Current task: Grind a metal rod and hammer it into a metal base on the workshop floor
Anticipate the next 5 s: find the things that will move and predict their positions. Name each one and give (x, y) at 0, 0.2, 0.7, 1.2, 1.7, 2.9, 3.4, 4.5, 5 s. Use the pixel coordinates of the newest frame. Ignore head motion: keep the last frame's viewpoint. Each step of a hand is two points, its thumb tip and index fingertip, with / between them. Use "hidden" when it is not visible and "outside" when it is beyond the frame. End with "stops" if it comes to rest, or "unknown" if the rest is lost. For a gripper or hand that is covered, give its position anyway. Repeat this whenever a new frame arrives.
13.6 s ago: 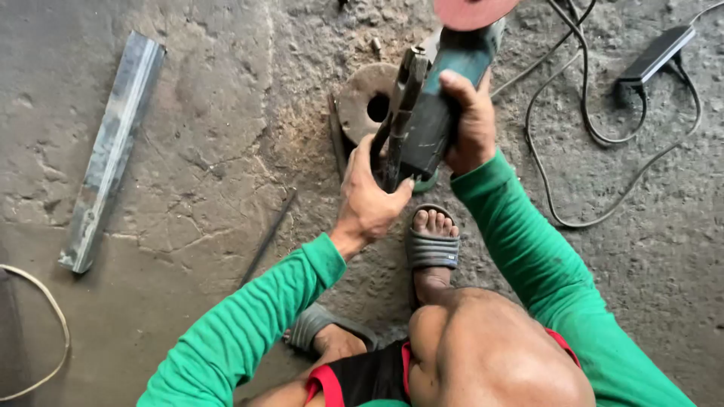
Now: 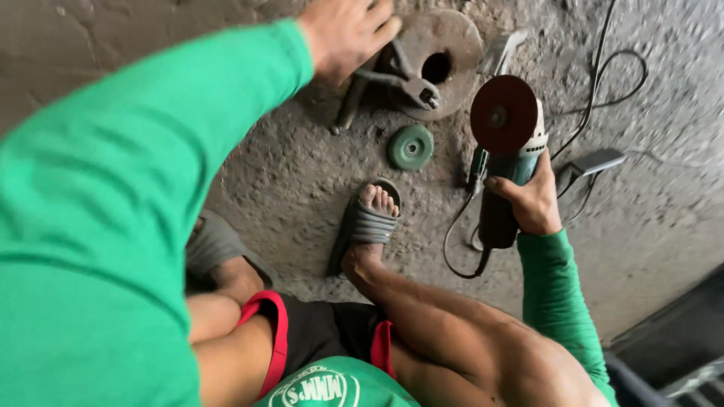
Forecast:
angle grinder with red disc: (511, 164) (513, 168) (515, 174) (510, 172) (503, 170) (504, 159) (530, 172) (571, 153) (566, 160)
black-handled pliers: hidden (396, 94) (403, 111) (413, 113) (417, 113) (413, 112) (408, 94) outside outside
small metal sleeve: hidden (431, 101) (429, 100) (440, 109) (446, 108) (448, 109) (443, 92) hidden hidden
right hand: (496, 183)/(517, 138) (496, 185)/(518, 149) (480, 184)/(515, 156) (472, 185)/(505, 151) (472, 183)/(511, 138) (468, 174)/(513, 130) (500, 179)/(531, 159) (551, 168)/(545, 150) (542, 176)/(533, 149)

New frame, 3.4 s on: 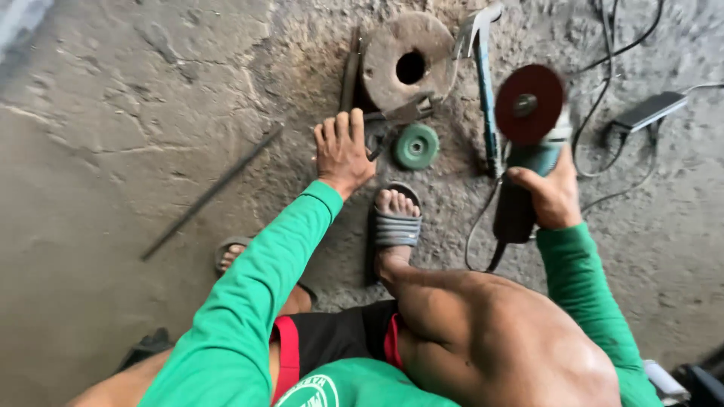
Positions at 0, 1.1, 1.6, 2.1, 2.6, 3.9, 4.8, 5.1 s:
angle grinder with red disc: (529, 156) (564, 127) (563, 135) (549, 92) (537, 69) (547, 85) stops
black-handled pliers: (390, 115) (254, 55) (254, 55) (254, 55) (238, 37) (140, 146) stops
long thin metal rod: (212, 193) (212, 193) (212, 193) (212, 193) (212, 193) (221, 148) (231, 115) (228, 98)
left hand: (364, 148)/(355, 107) (495, 209)/(478, 192) (526, 221)/(503, 185) (341, 86)/(341, 78) (199, 72)/(187, 63) (220, 159)/(218, 149) (232, 118)/(229, 114) (228, 98)/(227, 100)
right hand: (505, 170)/(536, 142) (554, 147)/(545, 130) (549, 157)/(534, 132) (527, 107)/(543, 83) (519, 85)/(544, 60) (476, 124)/(492, 93) (477, 131)/(494, 98) (479, 131)/(496, 98)

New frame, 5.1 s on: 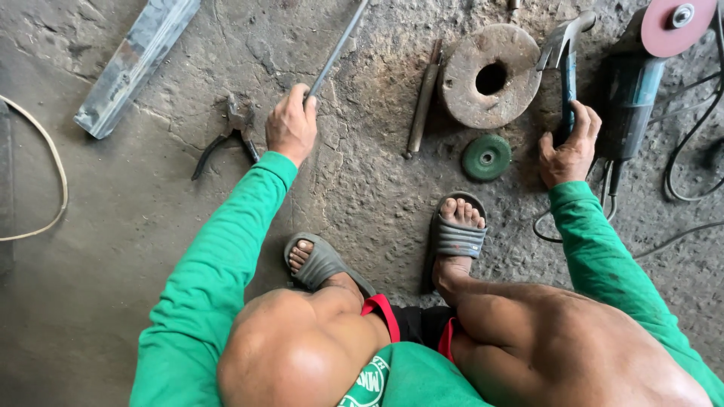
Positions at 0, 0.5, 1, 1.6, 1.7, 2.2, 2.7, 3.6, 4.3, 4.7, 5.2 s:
long thin metal rod: (310, 96) (326, 75) (372, 129) (386, 120) (386, 120) (384, 126) (384, 138) (387, 131) (392, 130) (392, 125) (383, 126)
blue-handled claw hammer: (569, 88) (570, 89) (566, 93) (571, 95) (587, 97) (522, 104) (523, 100) (533, 101) (530, 103) (529, 101) (548, 98)
small metal sleeve: hidden hidden (469, 67) (473, 67) (475, 65) (477, 66) (481, 75) (467, 48) (478, 57) stops
left hand: (310, 96)/(309, 98) (329, 76)/(328, 70) (370, 136)/(371, 127) (386, 125)/(382, 126) (388, 126)/(383, 127) (393, 127)/(380, 135) (395, 135)/(383, 144) (392, 129)/(391, 145) (404, 128)/(398, 131) (403, 119)/(395, 132) (405, 119)/(387, 130)
right hand: (551, 136)/(573, 102) (554, 137)/(573, 103) (549, 138)/(570, 105) (557, 121)/(569, 108) (567, 122)/(566, 120) (513, 141)/(520, 132) (516, 139)/(521, 128) (522, 137)/(528, 131) (519, 140)/(526, 134) (519, 138)/(526, 135) (540, 143)/(545, 124)

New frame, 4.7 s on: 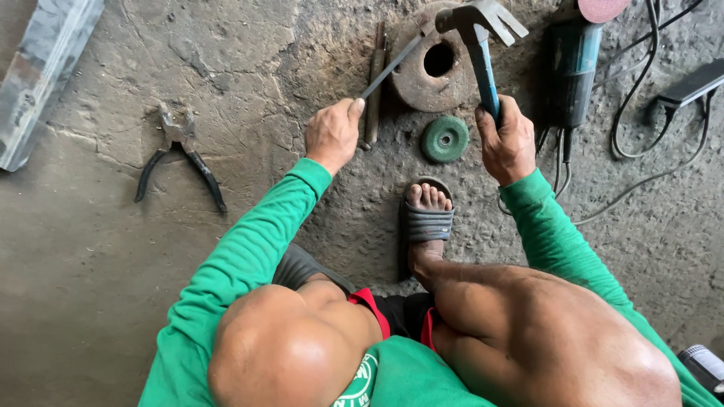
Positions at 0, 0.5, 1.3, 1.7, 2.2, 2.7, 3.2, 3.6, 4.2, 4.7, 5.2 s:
long thin metal rod: (348, 111) (341, 112) (346, 102) (347, 108) (337, 112) (333, 105) (333, 109) (333, 109) (333, 108) (340, 141) (364, 185)
blue-handled claw hammer: (483, 71) (501, 66) (487, 66) (496, 68) (491, 68) (490, 61) (499, 55) (494, 58) (480, 73) (512, 102) (561, 163)
small metal sleeve: (428, 28) (430, 29) (432, 23) (433, 29) (433, 31) (433, 24) (432, 30) (431, 30) (428, 28) (418, 53) (439, 152)
left hand: (361, 103)/(355, 117) (363, 103)/(347, 115) (363, 101)/(348, 114) (362, 100)/(349, 114) (360, 101)/(348, 104) (358, 92)/(343, 82) (358, 95)/(342, 83) (357, 97)/(342, 85) (355, 97)/(340, 85) (349, 147)/(343, 155) (350, 186)/(357, 184)
right hand: (478, 110)/(484, 106) (498, 113)/(501, 94) (491, 110)/(499, 99) (484, 108)/(496, 107) (492, 109)/(502, 104) (490, 103)/(499, 100) (495, 101)/(506, 98) (488, 103)/(502, 100) (481, 108)/(496, 105) (508, 137)/(524, 120) (425, 192)/(421, 153)

